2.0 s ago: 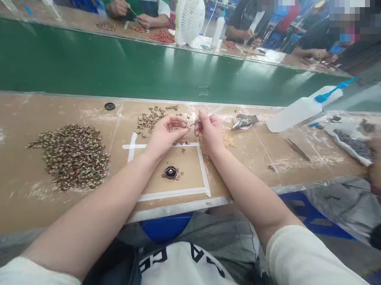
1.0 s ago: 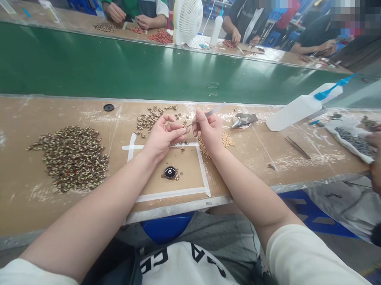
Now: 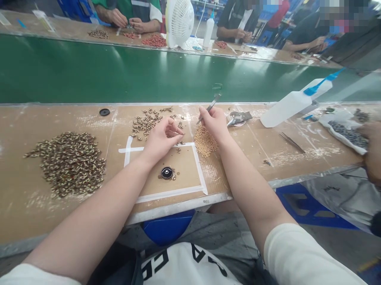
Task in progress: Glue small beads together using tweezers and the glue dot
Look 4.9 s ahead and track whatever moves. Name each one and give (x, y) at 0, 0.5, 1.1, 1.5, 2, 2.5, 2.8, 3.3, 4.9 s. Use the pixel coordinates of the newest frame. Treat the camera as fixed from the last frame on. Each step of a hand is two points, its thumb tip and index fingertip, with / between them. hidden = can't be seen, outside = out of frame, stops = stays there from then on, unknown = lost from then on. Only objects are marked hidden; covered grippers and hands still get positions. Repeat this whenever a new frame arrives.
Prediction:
metal tweezers: (207, 110) (209, 109) (203, 113) (202, 112) (202, 110) (194, 115) (193, 115) (195, 116) hidden
left hand: (183, 137)/(176, 131) (179, 128)/(165, 124) (180, 128)/(168, 124) (180, 128)/(170, 124) (176, 128)/(169, 122) (172, 117)/(175, 122) (172, 117)/(173, 123) (174, 119)/(172, 129) (168, 128)/(161, 125)
right hand: (199, 105)/(201, 120) (201, 108)/(201, 109) (199, 111)/(197, 113) (200, 110)/(198, 117) (197, 105)/(196, 115) (188, 113)/(182, 116) stops

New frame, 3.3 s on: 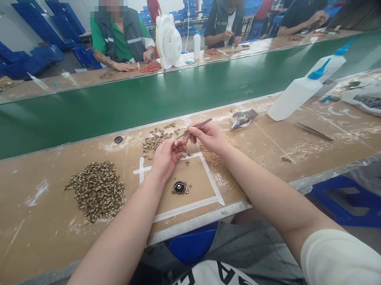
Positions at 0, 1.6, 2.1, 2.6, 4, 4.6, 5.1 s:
metal tweezers: (195, 129) hidden hidden hidden (181, 168) (202, 125) (208, 119)
left hand: (177, 135)/(177, 145) (172, 145)/(166, 143) (167, 141)/(159, 145) (177, 141)/(172, 142) (176, 139)/(167, 138) (166, 134)/(166, 134) (177, 146)/(177, 145)

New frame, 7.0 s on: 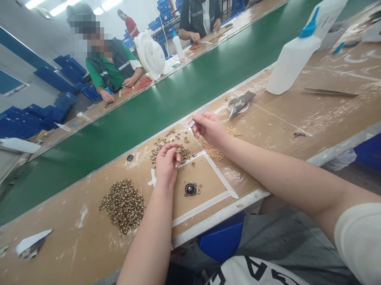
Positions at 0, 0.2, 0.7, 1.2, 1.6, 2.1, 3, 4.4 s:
left hand: (178, 147)/(176, 145) (178, 147)/(177, 145) (178, 144)/(176, 143) (179, 144)/(180, 138) (181, 145)/(177, 134) (185, 148)/(177, 143) (187, 148)/(177, 147) (181, 146)/(174, 149)
right hand: (189, 112)/(191, 124) (189, 112)/(190, 124) (189, 112)/(191, 123) (189, 113)/(192, 125) (189, 113)/(191, 124) (186, 117)/(190, 128) (185, 120)/(189, 128) (185, 124)/(188, 133)

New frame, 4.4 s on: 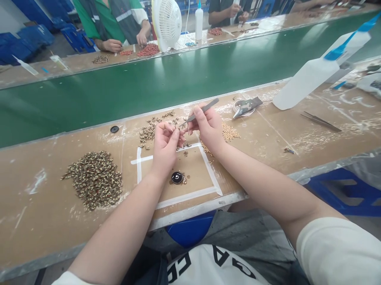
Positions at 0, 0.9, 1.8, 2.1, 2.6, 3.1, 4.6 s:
metal tweezers: (199, 113) (198, 113) (211, 103) (223, 95) (203, 108) (208, 106) (207, 103)
left hand: (181, 129)/(172, 132) (178, 129)/(168, 135) (179, 131)/(176, 126) (175, 130)/(171, 126) (177, 135)/(178, 131) (174, 131)/(177, 129) (167, 140)/(143, 119)
right hand: (196, 105)/(193, 117) (194, 106)/(191, 118) (206, 92)/(204, 104) (216, 97)/(217, 101) (193, 104)/(192, 112) (205, 93)/(198, 105) (207, 92)/(198, 105)

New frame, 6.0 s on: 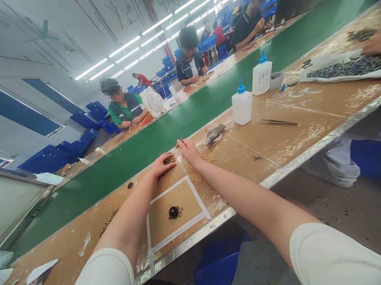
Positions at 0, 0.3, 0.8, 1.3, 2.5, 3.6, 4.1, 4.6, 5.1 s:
metal tweezers: (182, 146) (183, 147) (182, 149) hidden hidden (174, 163) (178, 155) (179, 160) (178, 157)
handful of metallic beads: hidden hidden hidden hidden (129, 229) (150, 185) (158, 187) (155, 184) (126, 213)
left hand: (176, 163)/(174, 155) (174, 169)/(172, 161) (171, 168)/(163, 156) (123, 215)/(122, 219) (145, 215)/(143, 221) (149, 171)/(149, 177) (155, 170)/(159, 183) (153, 170)/(155, 179) (138, 194)/(134, 206)
right hand: (178, 140)/(177, 148) (180, 138)/(178, 147) (178, 137)/(175, 150) (167, 176)/(178, 175) (170, 179)/(178, 179) (167, 165)/(175, 169) (169, 158)/(177, 161) (174, 162)/(182, 166) (173, 158)/(180, 162)

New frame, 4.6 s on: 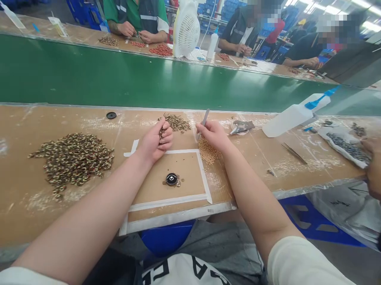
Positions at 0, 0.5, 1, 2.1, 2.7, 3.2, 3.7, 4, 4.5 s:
metal tweezers: (202, 125) (205, 121) (211, 116) (203, 125) (209, 119) (205, 121) (211, 121) stops
handful of metallic beads: (161, 133) (101, 146) hidden hidden hidden hidden hidden hidden hidden
left hand: (169, 115)/(165, 128) (128, 131)/(117, 143) (113, 123)/(111, 133) (179, 138)/(180, 135) unknown
right hand: (197, 123)/(199, 134) (200, 118)/(200, 128) (206, 113)/(205, 124) (197, 123)/(204, 133) (195, 117)/(196, 124) (198, 115)/(192, 126) (205, 116)/(196, 128) stops

